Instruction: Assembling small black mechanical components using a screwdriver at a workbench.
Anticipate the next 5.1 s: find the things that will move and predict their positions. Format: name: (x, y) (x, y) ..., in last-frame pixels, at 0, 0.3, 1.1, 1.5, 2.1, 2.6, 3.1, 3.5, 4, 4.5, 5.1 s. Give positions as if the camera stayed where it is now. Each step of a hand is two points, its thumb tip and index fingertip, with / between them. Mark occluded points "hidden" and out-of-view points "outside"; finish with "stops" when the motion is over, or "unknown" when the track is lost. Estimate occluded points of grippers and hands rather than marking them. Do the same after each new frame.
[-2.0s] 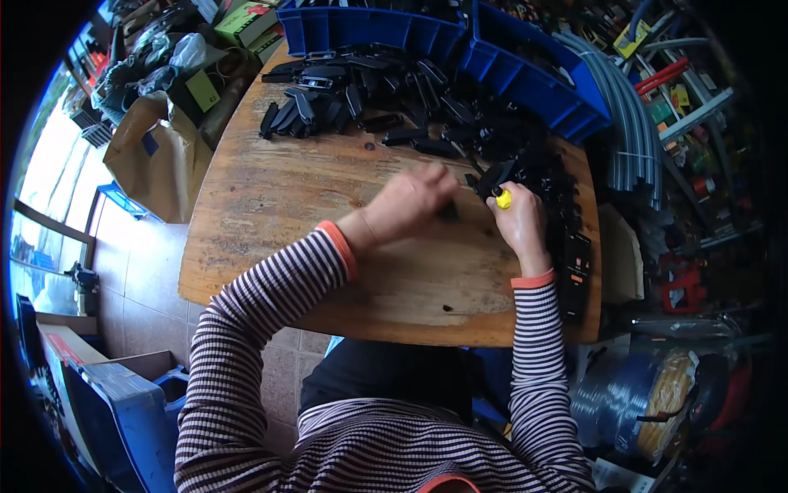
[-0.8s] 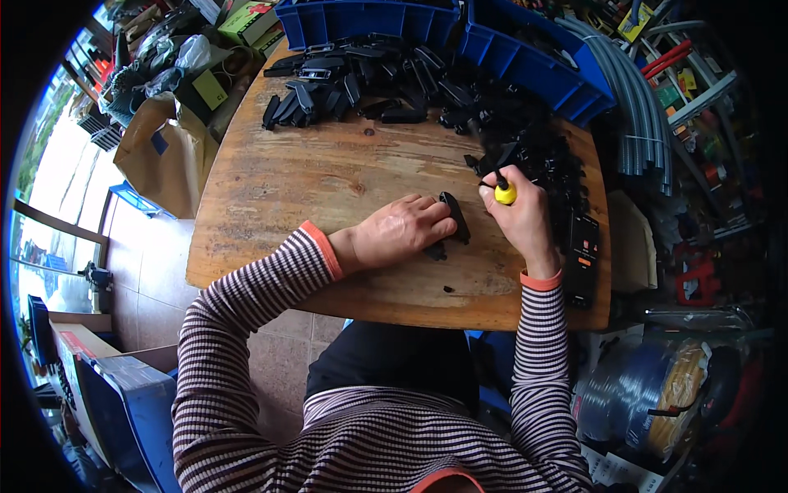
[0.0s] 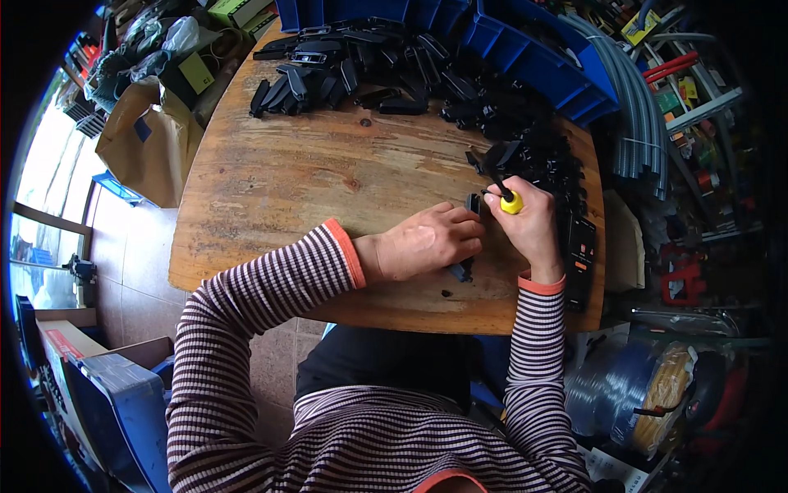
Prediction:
yellow-handled screwdriver: (510, 200) (485, 209) (536, 214) (527, 231) (547, 227) (522, 223) (517, 218) (475, 225) (465, 227) (541, 177) (510, 216)
black plastic latch piece: (458, 269) (460, 273) (466, 240) (450, 220) (419, 184) (444, 222) (428, 232) (426, 289) (433, 299) (429, 292) (577, 14)
black plastic latch piece: (403, 106) (403, 106) (403, 106) (410, 114) (441, 167) (465, 229) (454, 241) (449, 233) (445, 226) (450, 228) (596, 20)
left hand: (454, 260)/(473, 244) (451, 263)/(470, 249) (457, 233)/(482, 223) (397, 119)/(414, 103) (409, 172)/(432, 162) (429, 243)/(441, 222) (414, 260)/(431, 240) (414, 285)/(436, 267) (421, 292)/(438, 271) (418, 282)/(443, 259) (575, 34)/(578, 15)
right hand: (491, 192)/(500, 189) (481, 203)/(485, 195) (529, 208)/(535, 205) (519, 234)/(524, 226) (529, 223)/(535, 215) (512, 225)/(520, 215) (499, 221)/(508, 211) (461, 222)/(468, 213) (459, 227)/(465, 215) (499, 166)/(506, 158) (501, 216)/(513, 205)

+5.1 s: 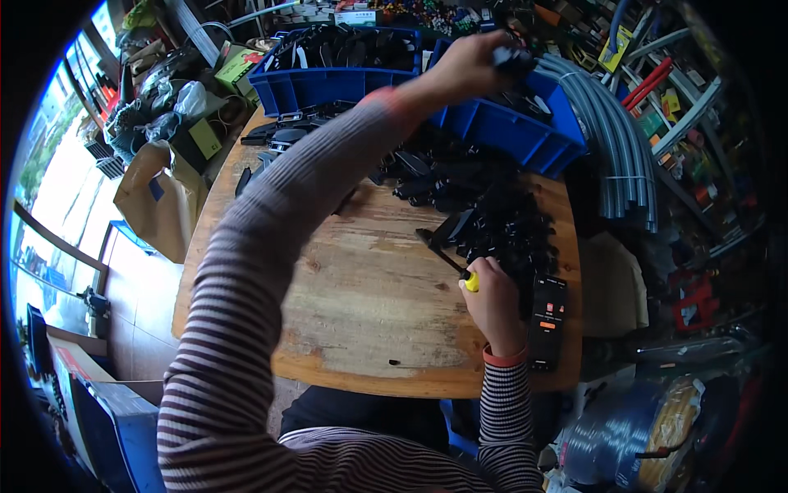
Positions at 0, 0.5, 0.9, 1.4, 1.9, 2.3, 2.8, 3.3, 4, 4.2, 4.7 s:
yellow-handled screwdriver: (470, 280) (472, 274) (468, 264) (422, 275) (434, 280) (429, 284) (529, 249) (485, 267) (468, 260) (454, 275) (413, 293)
black plastic latch piece: hidden (446, 165) (400, 279) (406, 286) (410, 286) (408, 286) (411, 284) (418, 299) (397, 309) (395, 321) (389, 342)
black plastic latch piece: hidden hidden (392, 210) (392, 210) (392, 210) (392, 210) (392, 210) (392, 210) (398, 260) (401, 282) (401, 287)
left hand: (509, 82)/(512, 60) (438, 173)/(456, 162) (391, 306)/(386, 289) (383, 323)/(400, 313) (391, 327)/(407, 314) (391, 331)/(402, 320) (388, 330)/(405, 319) (409, 286)/(423, 277) (379, 286)/(402, 282) (383, 310)/(405, 302) (383, 330)/(401, 317)
right hand: (461, 280)/(472, 270) (456, 270)/(465, 263) (441, 262)/(452, 259) (412, 272)/(416, 267) (431, 279)/(423, 270) (420, 272)/(420, 267) (489, 227)/(496, 223) (475, 269)/(481, 257) (453, 265)/(463, 255) (434, 275)/(441, 266) (417, 286)/(416, 277)

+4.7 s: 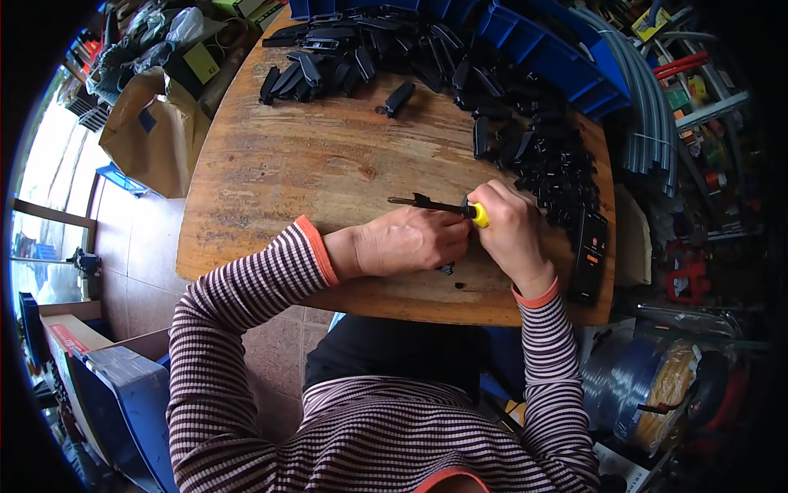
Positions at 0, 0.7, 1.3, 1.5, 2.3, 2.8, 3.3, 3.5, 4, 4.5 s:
yellow-handled screwdriver: (475, 213) (552, 214) (537, 203) (537, 196) (477, 192) (553, 135) (538, 179) (528, 191) stops
black plastic latch piece: (396, 99) (396, 99) (461, 176) (458, 195) (450, 186) (452, 192) hidden hidden hidden hidden
black plastic latch piece: (446, 266) (468, 221) (466, 251) (466, 263) (456, 250) (458, 262) (455, 225) (425, 140) hidden hidden
left hand: (440, 254)/(460, 240) (453, 215)/(471, 205) (434, 191)/(448, 184) (450, 252)/(464, 239) (448, 245)/(456, 232) (445, 251)/(455, 235) (445, 215)/(461, 205) (414, 142)/(423, 133) (389, 87)/(394, 81) (442, 197)/(448, 171)
right hand: (479, 207)/(481, 196) (537, 212)/(548, 205) (530, 204)/(537, 196) (527, 195)/(534, 191) (467, 186)/(469, 175) (464, 144)/(470, 143) (528, 170)/(534, 167) (518, 191)/(523, 181) (511, 199)/(522, 185) (508, 190)/(522, 182)

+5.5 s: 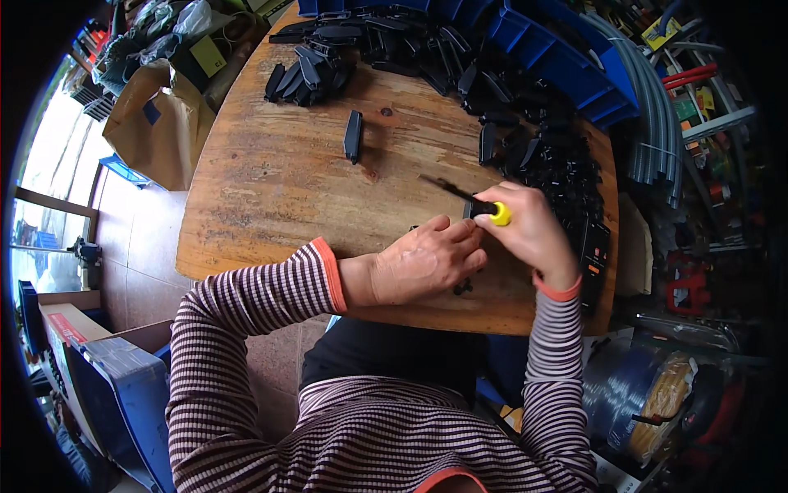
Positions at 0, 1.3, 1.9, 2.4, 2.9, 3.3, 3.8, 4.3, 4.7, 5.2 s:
yellow-handled screwdriver: (497, 212) (545, 228) (533, 213) (508, 197) (492, 216) (555, 183) (584, 215) (546, 202) (548, 210) (556, 225)
black plastic latch piece: (472, 213) (489, 15) hidden hidden hidden hidden hidden hidden hidden hidden
black plastic latch piece: (353, 136) (353, 136) (463, 191) (463, 221) (465, 211) (464, 212) hidden hidden hidden hidden
black plastic latch piece: (486, 142) (486, 142) (486, 142) (486, 142) (486, 142) (486, 142) (486, 142) (470, 129) (458, 176) (477, 246)
left hand: (459, 272)/(471, 257) (485, 37)/(495, 15) (450, 220)/(464, 209) (443, 246)/(466, 225) (442, 262)/(470, 241) (438, 264)/(458, 249) (467, 234)/(476, 224) (464, 139)/(464, 114) (466, 146)/(473, 127) (466, 243)/(482, 234)
right hand: (486, 204)/(490, 197) (534, 228)/(546, 223) (508, 203)/(518, 199) (483, 189)/(494, 186) (482, 211)/(486, 202) (500, 180)/(512, 175) (570, 198)/(574, 200) (533, 206)/(546, 198) (541, 210)/(549, 199) (528, 217)/(536, 213)

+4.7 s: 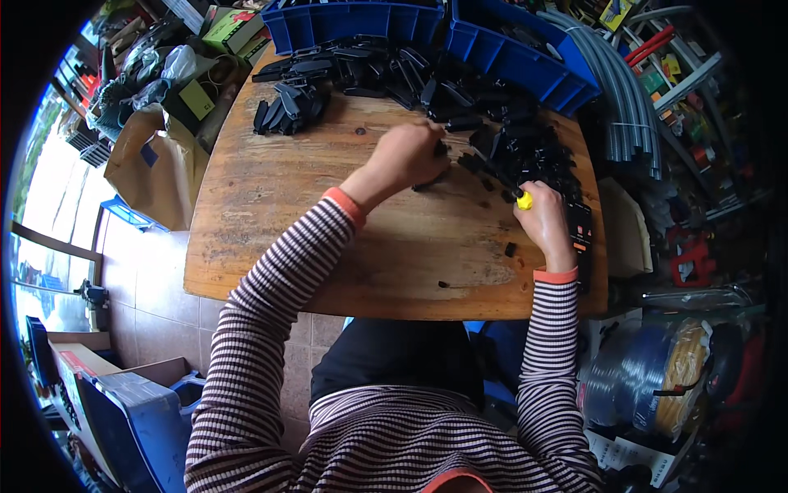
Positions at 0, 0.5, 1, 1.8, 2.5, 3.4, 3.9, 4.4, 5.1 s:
yellow-handled screwdriver: (522, 198) (526, 207) (506, 214) (521, 212) (501, 206) (470, 223) (540, 169) (495, 189) (489, 184)
black plastic latch piece: (430, 180) (453, 238) (427, 252) (425, 219) (455, 212) (459, 214) (458, 211) hidden hidden
black plastic latch piece: hidden hidden hidden hidden hidden hidden hidden (410, 104) (440, 212)
left hand: (433, 152)/(437, 134) (444, 238)/(457, 227) (418, 248)/(435, 232) (395, 238)/(407, 214) (430, 250)/(452, 228) (440, 266)/(458, 249) (445, 256)/(468, 242) (418, 119)/(416, 102) (425, 262)/(443, 235)
right hand: (516, 200)/(521, 188) (498, 205)/(505, 199) (483, 208)/(489, 201) (494, 207)/(502, 203) (476, 202)/(485, 197) (465, 216)/(472, 208) (495, 156)/(499, 158) (488, 191)/(491, 180) (481, 187)/(487, 179)

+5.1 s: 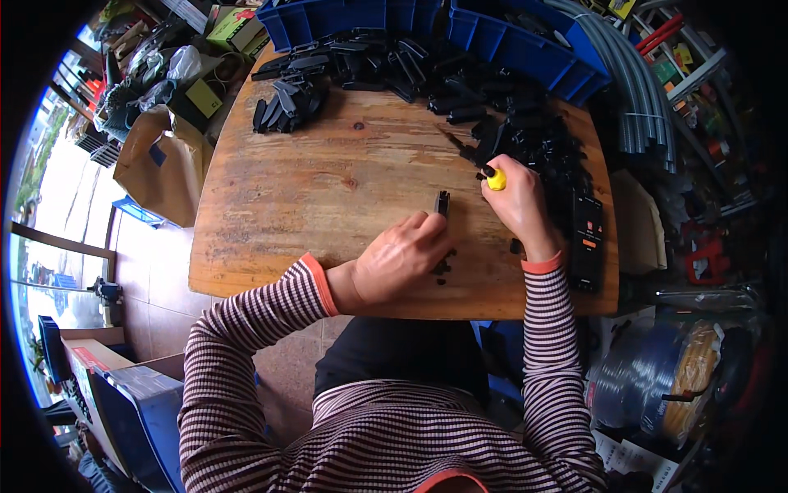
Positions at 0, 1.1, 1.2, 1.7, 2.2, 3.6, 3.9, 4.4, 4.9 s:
yellow-handled screwdriver: (494, 177) (529, 149) (480, 157) (531, 209) (516, 215) (483, 182) (475, 191) (565, 145) (523, 188)
black plastic latch piece: (441, 207) (449, 213) (446, 211) (426, 133) hidden hidden hidden hidden hidden
left hand: (426, 259)/(444, 231) (431, 267)/(447, 248) (433, 261)/(449, 244) (437, 140)/(446, 131) (491, 76)/(490, 71) (437, 235)/(444, 222) (439, 238)/(446, 225) (442, 214)/(461, 202) (404, 114)/(411, 99)
right hand: (485, 181)/(491, 172) (443, 160)/(448, 159) (454, 150)/(457, 150) (518, 211)/(525, 200) (509, 215)/(515, 203) (462, 178)/(472, 176) (462, 185)/(469, 180) (513, 132)/(516, 133) (511, 194)/(516, 184)

